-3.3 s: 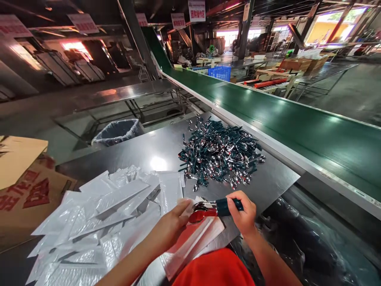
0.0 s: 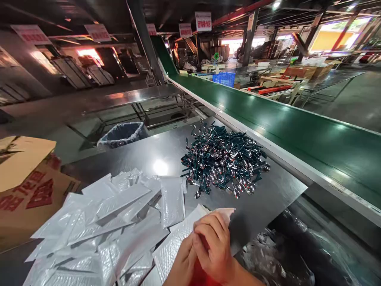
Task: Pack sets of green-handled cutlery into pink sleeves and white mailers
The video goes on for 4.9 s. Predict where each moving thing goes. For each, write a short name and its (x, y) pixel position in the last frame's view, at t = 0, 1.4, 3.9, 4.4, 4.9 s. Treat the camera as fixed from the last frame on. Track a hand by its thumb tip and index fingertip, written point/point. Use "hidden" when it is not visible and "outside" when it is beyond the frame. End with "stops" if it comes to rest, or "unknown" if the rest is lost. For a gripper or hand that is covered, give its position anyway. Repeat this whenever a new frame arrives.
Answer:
white bubble mailer: (214, 226) (197, 248) hidden hidden hidden
bundle of green-handled spoons: hidden hidden hidden (233, 143) (224, 182)
right hand: (199, 231)/(196, 235) (217, 223)/(207, 224) (239, 146)/(236, 145) (236, 141)/(235, 140) (228, 189)/(225, 186)

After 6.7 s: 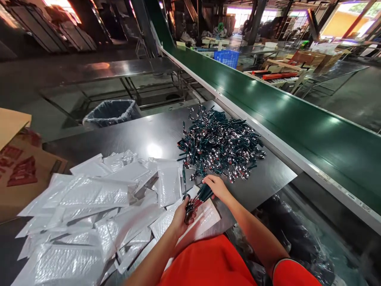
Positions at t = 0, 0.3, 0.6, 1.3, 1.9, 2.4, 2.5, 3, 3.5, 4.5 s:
bundle of green-handled spoons: (198, 202) (201, 197) (210, 188) (189, 199) (189, 202) (189, 204) (189, 204) (193, 205) (194, 205) (202, 219)
left hand: (191, 195)/(196, 201) (196, 186)/(199, 199) (205, 187)/(206, 191) (188, 196)/(187, 209) (183, 198)/(188, 207) (182, 199)/(184, 211) (182, 202)/(184, 211) (181, 203)/(186, 213) (181, 204)/(186, 213) (197, 211)/(194, 225)
right hand: (204, 179)/(203, 184) (209, 174)/(206, 176) (219, 169)/(215, 175) (203, 191)/(202, 186) (207, 196)/(202, 196) (204, 200)/(199, 198) (202, 201)/(195, 192) (201, 199)/(202, 198) (198, 196)/(200, 187) (205, 205)/(205, 207)

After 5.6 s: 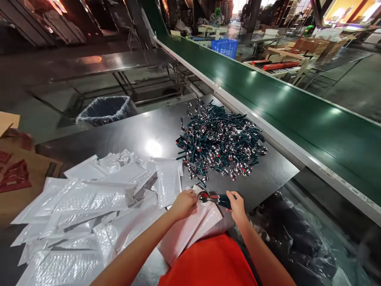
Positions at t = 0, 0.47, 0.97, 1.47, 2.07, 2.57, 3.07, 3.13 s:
bundle of green-handled spoons: (215, 199) (211, 202) (193, 211) hidden hidden hidden hidden hidden
white bubble mailer: (180, 228) (177, 235) (191, 236) (196, 222) (206, 226) (201, 226) (196, 227) (196, 224)
left hand: (196, 206)/(195, 209) (192, 212)/(197, 209) (191, 222)/(197, 226) (185, 212)/(186, 225) (200, 224)/(207, 211) unknown
right hand: (226, 190)/(227, 195) (220, 194)/(219, 197) (211, 225)/(220, 177) unknown

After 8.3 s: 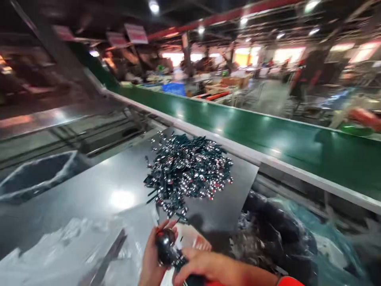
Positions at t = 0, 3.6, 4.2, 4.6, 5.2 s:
bundle of green-handled spoons: (174, 256) hidden (141, 269) (142, 268) (165, 261)
few green-handled spoons: hidden (202, 193) (198, 211) (190, 228) (186, 225)

